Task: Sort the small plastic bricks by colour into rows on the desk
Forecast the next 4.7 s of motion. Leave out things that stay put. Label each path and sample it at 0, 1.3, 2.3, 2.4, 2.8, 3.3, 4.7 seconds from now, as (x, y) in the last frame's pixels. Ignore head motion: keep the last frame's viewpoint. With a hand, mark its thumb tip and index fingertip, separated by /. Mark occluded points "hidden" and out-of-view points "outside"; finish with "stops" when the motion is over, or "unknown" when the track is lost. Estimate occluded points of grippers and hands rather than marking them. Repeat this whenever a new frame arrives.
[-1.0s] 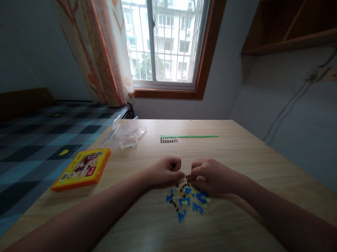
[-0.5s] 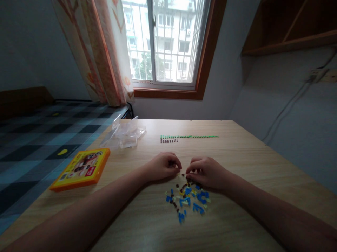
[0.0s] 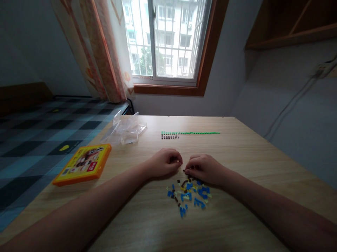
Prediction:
small brown brick: (185, 170) (190, 163) stops
left hand: (178, 165)/(181, 167) (179, 177)/(171, 172) (184, 183)/(174, 174) (183, 182)/(173, 174) stops
right hand: (187, 173)/(186, 174) (191, 159)/(189, 162) (204, 180)/(201, 179) (203, 178)/(199, 179) (203, 178)/(199, 177) (203, 179)/(199, 179) (203, 181)/(199, 180)

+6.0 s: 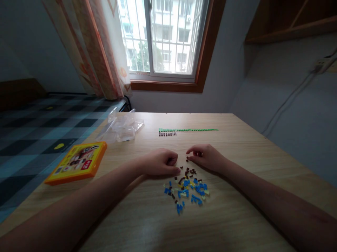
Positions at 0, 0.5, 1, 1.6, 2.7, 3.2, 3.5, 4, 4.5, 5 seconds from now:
left hand: (179, 172)/(169, 168) (178, 174)/(168, 167) (179, 173)/(168, 167) (178, 174)/(168, 168) (181, 182)/(172, 172) (180, 173)/(170, 171) (184, 176)/(171, 171) (180, 175)/(171, 171) (180, 174)/(171, 171) (179, 156)/(166, 160)
right hand: (190, 159)/(187, 156) (190, 202)/(186, 202) (185, 213)/(183, 210) (186, 207)/(189, 208) (199, 185)/(191, 190) (201, 168)/(194, 173) (200, 171)/(191, 176) (199, 170)/(191, 175) (199, 170)/(190, 175) (194, 158)/(188, 155)

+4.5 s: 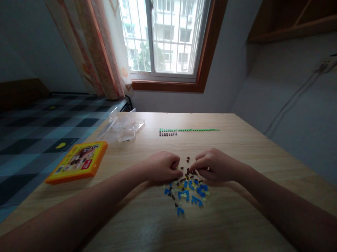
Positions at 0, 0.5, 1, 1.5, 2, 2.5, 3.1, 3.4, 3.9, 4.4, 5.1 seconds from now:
small brown brick: (188, 162) (188, 162) (188, 162) (188, 162) (188, 162) (187, 161) (185, 161) (185, 161) (184, 152) (178, 134) (180, 134)
small brown brick: (188, 158) (188, 158) (188, 158) (188, 158) (188, 158) (188, 159) (187, 159) (186, 160) (186, 152) (178, 134) (178, 135)
left hand: (181, 175)/(171, 171) (179, 157)/(166, 160) (169, 138)/(163, 151) (170, 138)/(163, 151) (169, 138)/(163, 152) (170, 138)/(163, 152) (169, 138)/(163, 151) (170, 139)/(163, 152) (169, 138)/(163, 150) (172, 142)/(164, 152) (174, 145)/(165, 154)
right hand: (200, 171)/(190, 175) (195, 158)/(189, 156) (192, 157)/(187, 157) (190, 159)/(188, 160) (192, 160)/(188, 159) (190, 163)/(187, 162) (189, 161)/(187, 162) (188, 162)/(187, 163) (186, 152)/(185, 153) (179, 134)/(179, 135) (182, 135)/(180, 134)

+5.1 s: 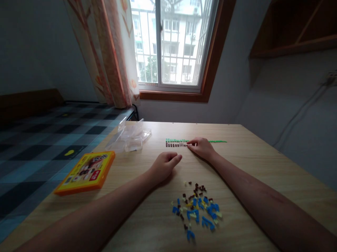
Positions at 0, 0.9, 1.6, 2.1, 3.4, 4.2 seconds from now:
left hand: (182, 156)/(173, 165) (183, 159)/(171, 166) (184, 160)/(172, 167) (183, 175)/(174, 173) (187, 181)/(174, 175) (188, 179)/(173, 175)
right hand: (188, 145)/(187, 145) (188, 145)/(187, 144) (188, 144)/(187, 142) (193, 146)/(192, 146) (210, 187)/(197, 160) (211, 198)/(197, 160)

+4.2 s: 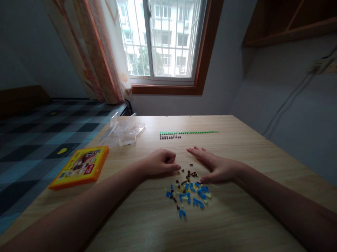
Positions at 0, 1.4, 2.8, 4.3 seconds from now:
small brown brick: (191, 165) (191, 165) (191, 165) (184, 161)
left hand: (180, 168)/(167, 166) (180, 167)/(167, 165) (173, 212)/(182, 174) (176, 160)/(175, 161)
right hand: (202, 183)/(189, 151) (194, 156)/(189, 142) (195, 154)/(190, 143) (189, 166)/(184, 168)

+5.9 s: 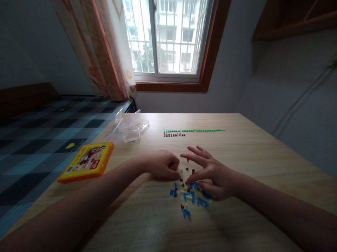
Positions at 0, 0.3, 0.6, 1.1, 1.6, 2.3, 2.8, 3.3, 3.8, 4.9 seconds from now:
left hand: (179, 177)/(169, 173) (177, 175)/(169, 171) (176, 173)/(168, 167) (178, 165)/(170, 163) (181, 155)/(172, 161) (181, 156)/(172, 162) (180, 155)/(172, 160) (171, 154)/(173, 155) (169, 151)/(170, 151) (170, 154)/(172, 154)
right hand: (201, 186)/(188, 186) (194, 184)/(183, 177) (200, 161)/(188, 155) (201, 152)/(193, 153) (201, 173)/(193, 176) (201, 177)/(194, 181) (206, 160)/(195, 162) (202, 158)/(194, 159) (200, 158)/(192, 158) (200, 177)/(187, 176)

